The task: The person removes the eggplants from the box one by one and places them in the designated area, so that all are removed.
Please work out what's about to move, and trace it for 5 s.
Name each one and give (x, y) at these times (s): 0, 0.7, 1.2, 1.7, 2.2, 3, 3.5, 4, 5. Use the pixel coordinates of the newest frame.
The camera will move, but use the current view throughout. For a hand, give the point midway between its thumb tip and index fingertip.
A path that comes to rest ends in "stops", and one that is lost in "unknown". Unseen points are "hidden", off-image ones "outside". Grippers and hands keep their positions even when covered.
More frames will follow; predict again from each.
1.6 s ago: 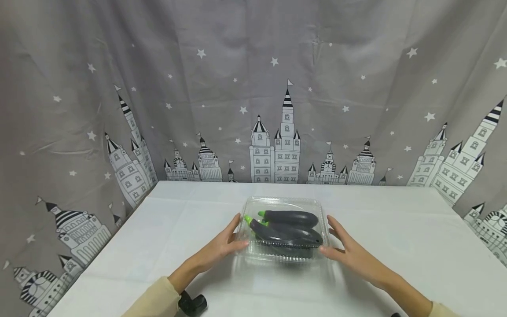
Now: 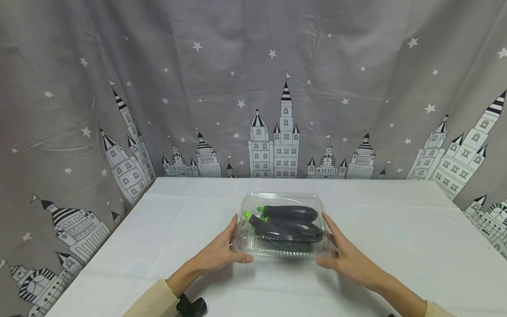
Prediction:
clear plastic clamshell box: (282, 226) (283, 225) (283, 225) (283, 224) (283, 223) (283, 223) (283, 219) (283, 219) (285, 216)

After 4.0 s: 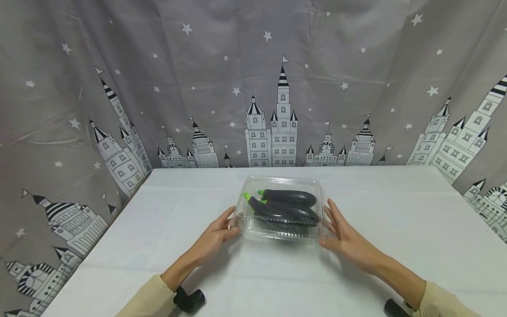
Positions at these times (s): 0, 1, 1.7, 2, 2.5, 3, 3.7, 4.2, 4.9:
left hand: (227, 216) (231, 218) (232, 216) (234, 216) (236, 212) (240, 211) stops
right hand: (313, 218) (314, 217) (312, 218) (311, 216) (309, 199) (295, 190) (279, 188) (278, 190) (276, 191)

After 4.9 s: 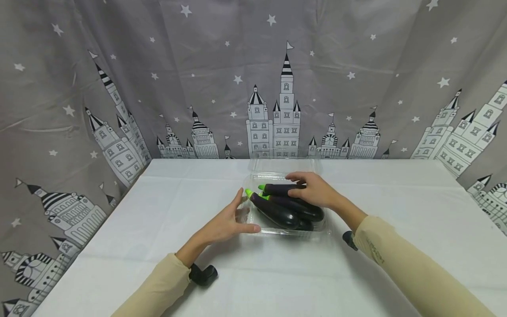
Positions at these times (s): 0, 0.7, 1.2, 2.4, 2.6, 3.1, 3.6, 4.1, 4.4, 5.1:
dark purple eggplant with green stem: (290, 190) (290, 191) (290, 190) (300, 186) (302, 187) (307, 189) (313, 188) (317, 187) (321, 186) (330, 187)
right hand: (278, 185) (278, 188) (278, 187) (285, 186) (286, 186) (293, 187) (297, 186) (300, 182) (303, 182) (313, 183)

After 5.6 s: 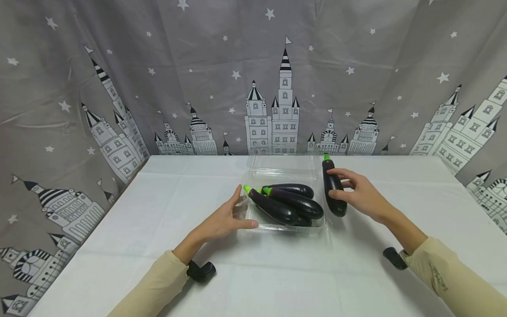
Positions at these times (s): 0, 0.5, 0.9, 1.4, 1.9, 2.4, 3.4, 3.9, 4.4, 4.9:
dark purple eggplant with green stem: (334, 188) (339, 193) (341, 200) (341, 208) (338, 214) (338, 216) (339, 217) (340, 217) stops
right hand: (319, 182) (323, 187) (325, 193) (325, 200) (323, 204) (321, 207) (322, 206) (323, 206) (324, 205) (330, 203)

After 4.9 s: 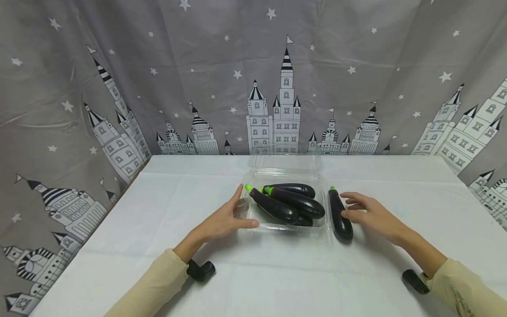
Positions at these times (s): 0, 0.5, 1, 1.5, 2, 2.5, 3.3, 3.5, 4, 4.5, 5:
right hand: (331, 202) (332, 197) (326, 193) (320, 191) (311, 189) (298, 190) (283, 192) (281, 192) (277, 193) stops

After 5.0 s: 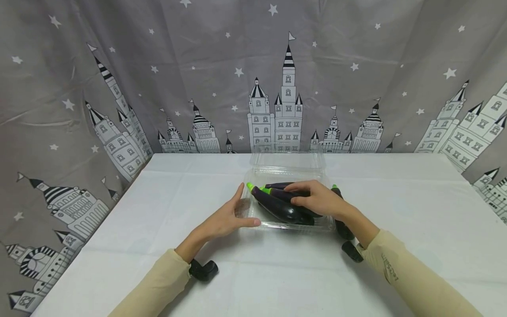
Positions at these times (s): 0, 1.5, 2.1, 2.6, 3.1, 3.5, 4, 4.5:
dark purple eggplant with green stem: (296, 199) (304, 193) stops
right hand: (278, 195) (287, 185) (290, 187) (290, 188) (291, 187) stops

